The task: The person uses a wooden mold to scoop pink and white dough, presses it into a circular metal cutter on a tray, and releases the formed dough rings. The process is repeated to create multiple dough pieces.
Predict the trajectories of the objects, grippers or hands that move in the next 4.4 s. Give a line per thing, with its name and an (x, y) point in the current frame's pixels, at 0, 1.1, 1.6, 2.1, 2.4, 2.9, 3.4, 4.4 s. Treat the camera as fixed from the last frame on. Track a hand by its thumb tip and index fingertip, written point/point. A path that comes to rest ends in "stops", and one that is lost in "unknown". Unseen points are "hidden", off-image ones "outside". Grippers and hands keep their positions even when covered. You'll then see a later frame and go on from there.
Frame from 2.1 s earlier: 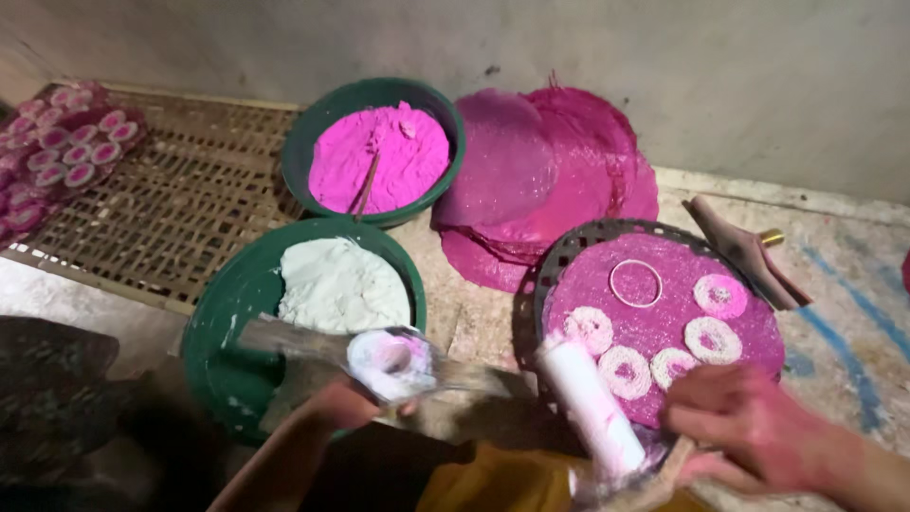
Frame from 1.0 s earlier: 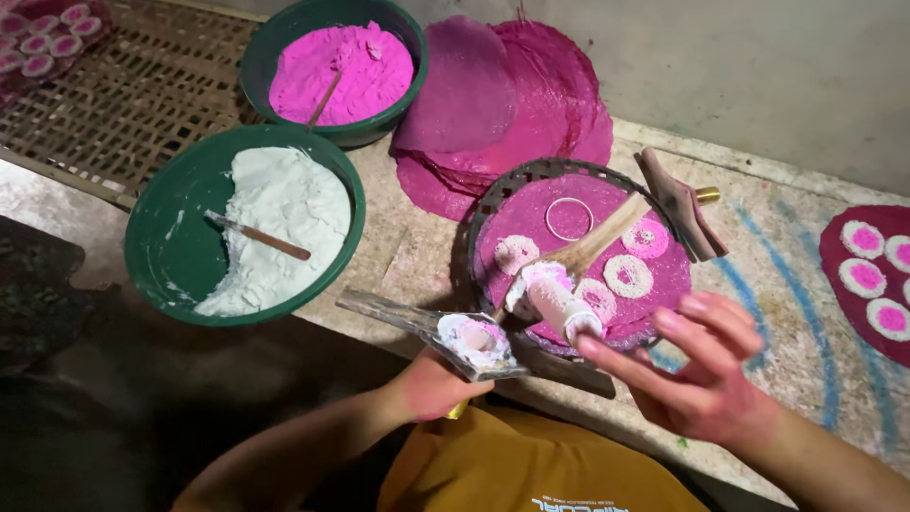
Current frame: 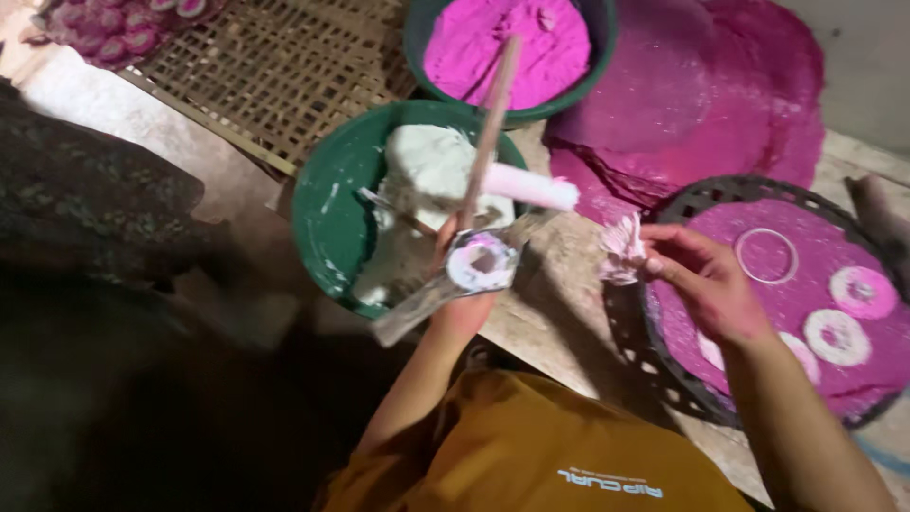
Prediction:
wooden press mold with brass tube: (481, 265) (359, 207) (404, 183) (430, 196) (422, 187) (403, 210) (336, 213) (411, 205)
wooden plunger with white piston: (486, 178) (352, 127) (386, 80) (428, 86) (449, 104) (450, 154) (408, 144) (455, 90)
wooden spatula with white-coated blade: (401, 215) (452, 198) (483, 194) (504, 189) (516, 207) (458, 212) (479, 128) hidden
crumpled pale pink dough piece: (623, 249) (368, 202) hidden hidden hidden hidden hidden hidden
left hand: (506, 262)/(464, 223) (363, 180)/(335, 159) (400, 163)/(380, 127) (411, 175)/(389, 122) (402, 146)/(391, 107) (412, 207)/(407, 171) (359, 247)/(367, 221) (455, 232)/(455, 207)
right hand: (648, 264)/(638, 240) (486, 233)/(468, 212) (492, 228)/(483, 197) (524, 218)/(510, 199) (549, 211)/(522, 204) (497, 228)/(472, 206) (514, 132)/(476, 112) (538, 192)/(521, 157)

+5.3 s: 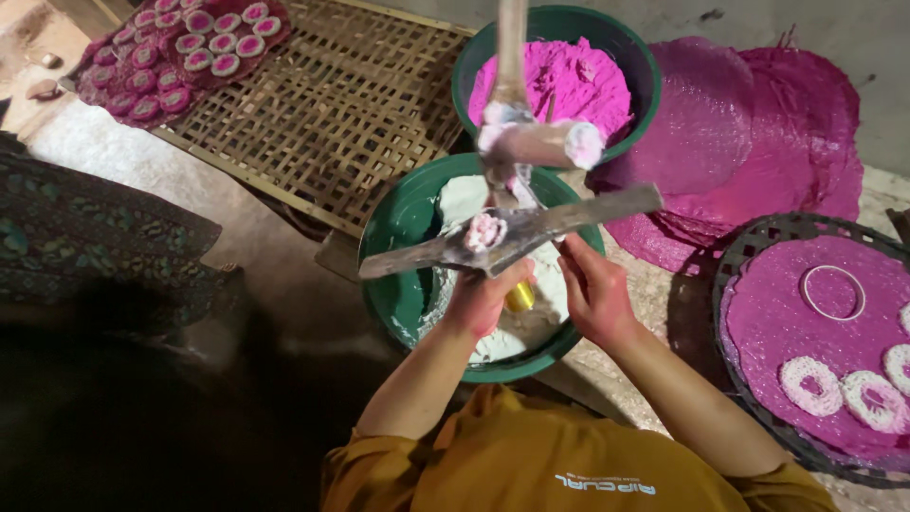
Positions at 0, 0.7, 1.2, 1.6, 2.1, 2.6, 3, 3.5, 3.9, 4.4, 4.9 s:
wooden press mold with brass tube: (488, 242) (461, 230) (463, 284) (492, 312) (467, 272) (383, 254) (413, 246) (438, 248) (346, 236) (597, 345) (835, 461)
wooden plunger with white piston: (512, 137) (492, 140) (545, 244) (581, 293) (516, 206) (386, 183) (420, 168) (443, 160) (347, 151) (788, 321) outside
wooden spatula with white-coated blade: (537, 210) (592, 202) (644, 223) (611, 184) (570, 271) (498, 262) (500, 267) (502, 242) (467, 329) (434, 329) (401, 329)
left hand: (529, 266)/(523, 233) (489, 263)/(488, 232) (474, 321)/(483, 246) (495, 332)/(504, 260) (490, 283)/(474, 219) (425, 249)/(388, 207) (441, 248)/(419, 216) (457, 248)/(402, 195) (386, 238)/(379, 225) (628, 379)/(631, 343) (873, 487)/(874, 475)
right hand: (565, 259)/(563, 227) (614, 246)/(600, 227) (696, 225)/(679, 212) (671, 194)/(652, 177) (611, 272)/(586, 251) (536, 276)/(513, 251) (512, 284)/(495, 254) (508, 275)/(491, 247) (502, 332)/(475, 285) (817, 317)/(835, 221) outside

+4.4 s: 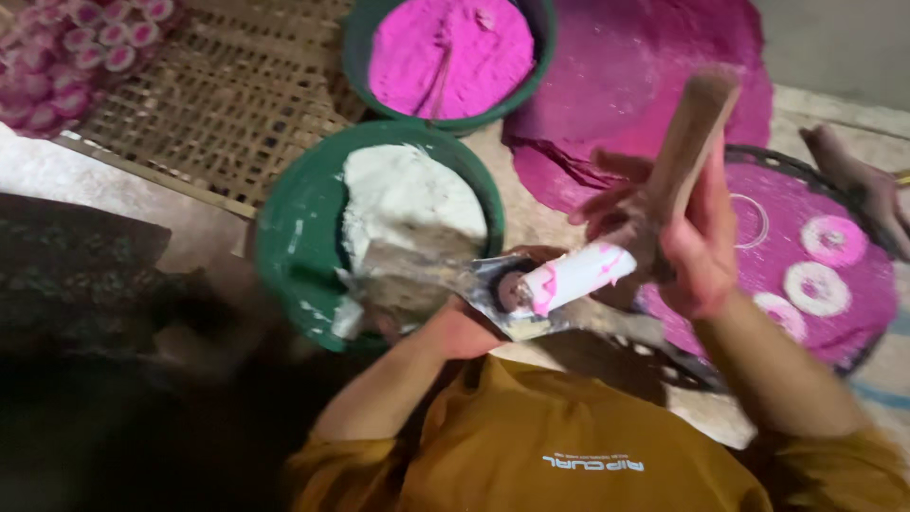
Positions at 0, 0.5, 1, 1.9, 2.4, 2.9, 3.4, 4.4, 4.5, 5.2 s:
wooden press mold with brass tube: (512, 296) (733, 359) outside (713, 281) (676, 236) (684, 221) (699, 241) outside outside (725, 509)
wooden plunger with white piston: (640, 242) (801, 367) outside (758, 267) (705, 221) (715, 209) (727, 226) outside outside (817, 509)
wooden spatula with white-coated blade: (380, 311) (342, 319) stops
thin circular cutter ring: (741, 222) (741, 222) (749, 221) (709, 224) (681, 226) (681, 226) (681, 226) (744, 267) (761, 274) (685, 248)
left hand: (543, 322)/(543, 288) (770, 375)/(772, 365) (728, 214)/(716, 176) (645, 160)/(710, 158) (596, 154)/(615, 171) (612, 141)/(626, 161) (619, 165)/(638, 180) (761, 304)/(804, 215) (814, 332)/(867, 234) outside/(721, 454)
right hand: (661, 233)/(667, 137) (825, 409)/(816, 334) outside (796, 295)/(749, 337) (744, 235)/(740, 274) (745, 223)/(747, 243) (769, 239)/(773, 272) outside outside outside/(815, 488)

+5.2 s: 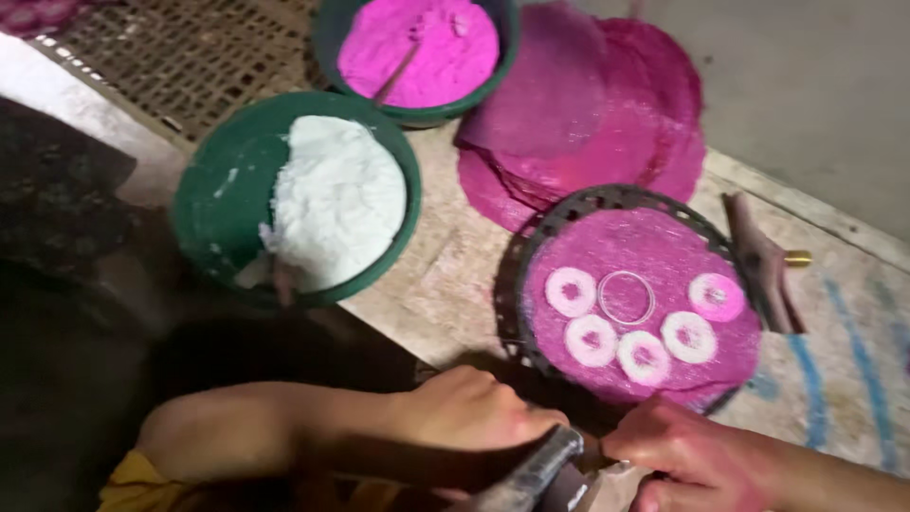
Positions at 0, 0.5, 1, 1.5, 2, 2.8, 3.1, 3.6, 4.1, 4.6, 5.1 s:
wooden press mold with brass tube: (537, 476) (232, 257) (199, 216) (225, 232) (227, 233) (272, 202) (315, 219) (299, 201) (292, 188) (259, 150) (212, 120)
wooden plunger with white piston: (611, 488) (382, 245) (181, 147) (204, 166) (206, 171) (313, 137) (372, 172) (349, 143) (324, 128) (262, 77) (199, 54)
wooden spatula with white-coated blade: (279, 267) (304, 271) (330, 274) (327, 168) (325, 225) (388, 187) (365, 227) (356, 212) (356, 204) (352, 217) (358, 226)
left hand: (498, 485)/(553, 431) (226, 276)/(274, 272) (229, 208)/(229, 208) (250, 211)/(245, 209) (251, 213)/(240, 207) (299, 196)/(281, 149) (346, 220)/(341, 183) (333, 212)/(317, 153) (305, 186)/(288, 131) (286, 140)/(241, 96) (248, 120)/(203, 85)
right hand: (649, 501)/(624, 477) (429, 212)/(403, 184) (270, 253)/(293, 246) (305, 159)/(301, 157) (304, 212)/(292, 210) (375, 168)/(366, 167) (356, 221)/(338, 200) (361, 211)/(348, 194) (357, 196)/(346, 176) (345, 212)/(331, 183) (338, 228)/(323, 206)

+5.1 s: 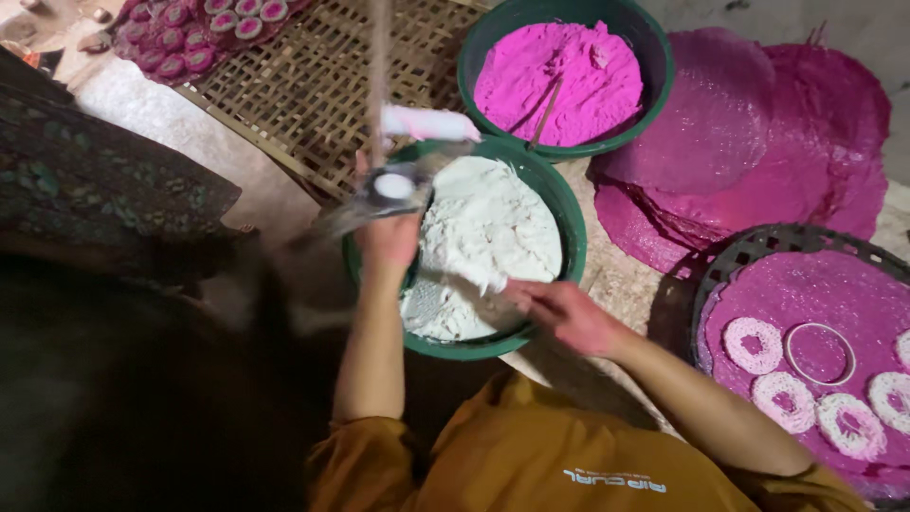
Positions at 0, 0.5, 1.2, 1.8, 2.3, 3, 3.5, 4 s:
wooden press mold with brass tube: (391, 191) (658, 353) outside outside (879, 454) (865, 366) (873, 371) (842, 361)
wooden plunger with white piston: (387, 124) (807, 315) outside outside outside outside outside (882, 361)
wooden spatula with white-coated blade: (505, 289) (436, 312) stops
thin circular cutter ring: (819, 353) (819, 353) (819, 353) (817, 382) (793, 386) stops
left hand: (427, 190)/(386, 155) (653, 392)/(684, 375) outside (797, 413)/(822, 404) (868, 313)/outside (801, 253)/(818, 266) (813, 264)/(824, 275) (789, 247)/(807, 264)
right hand: (513, 307)/(495, 280) outside/(852, 199) outside outside outside outside outside outside/(886, 425)

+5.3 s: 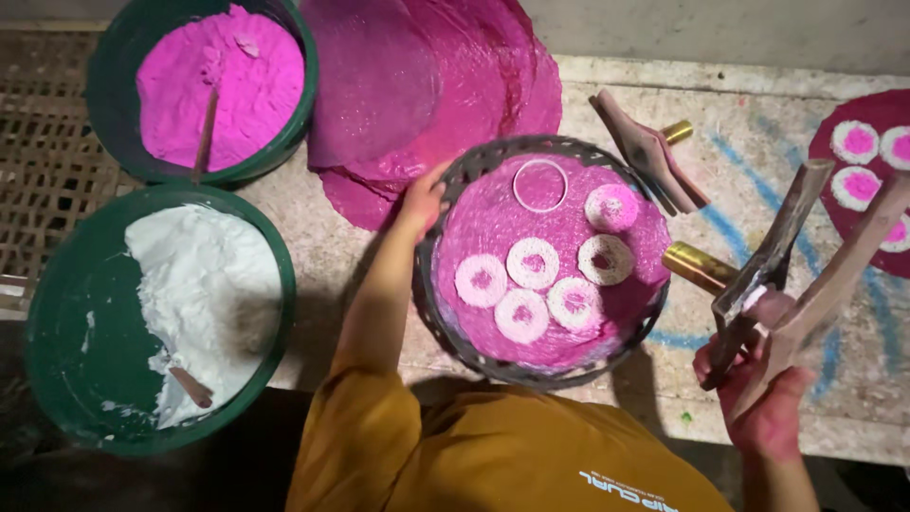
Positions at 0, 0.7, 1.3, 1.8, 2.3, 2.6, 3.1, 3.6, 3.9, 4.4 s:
wooden press mold with brass tube: (742, 289) (662, 243) (643, 249) (501, 258) (474, 244) (475, 225) (494, 242) (611, 228) (658, 248) (659, 291)
wooden plunger with white piston: (799, 316) (714, 268) (688, 274) (528, 230) (486, 222) (486, 204) (502, 223) (651, 227) (697, 260) (704, 295)
thin circular cutter ring: (540, 185) (478, 267) (483, 245) (474, 243) (464, 241) (464, 241) (464, 241) (477, 247) (488, 246) (537, 313)
round black lattice tray with pink liner: (545, 260) (527, 244) stops
left hand: (447, 184)/(451, 159) (487, 300)/(443, 230) (493, 281)/(453, 216) (387, 168)/(429, 172) (374, 179)/(398, 195) (380, 159)/(398, 177) (402, 177)/(420, 185) (489, 283)/(481, 200) (498, 283)/(486, 202) (552, 346)/(556, 270)
right hand: (816, 380)/(755, 318) (730, 313)/(674, 295) (694, 317)/(652, 269) (563, 244)/(575, 291) (507, 233)/(546, 259) (506, 222)/(540, 214) (532, 229)/(566, 254) (679, 272)/(637, 268) (717, 295)/(661, 286) (690, 367)/(682, 355)

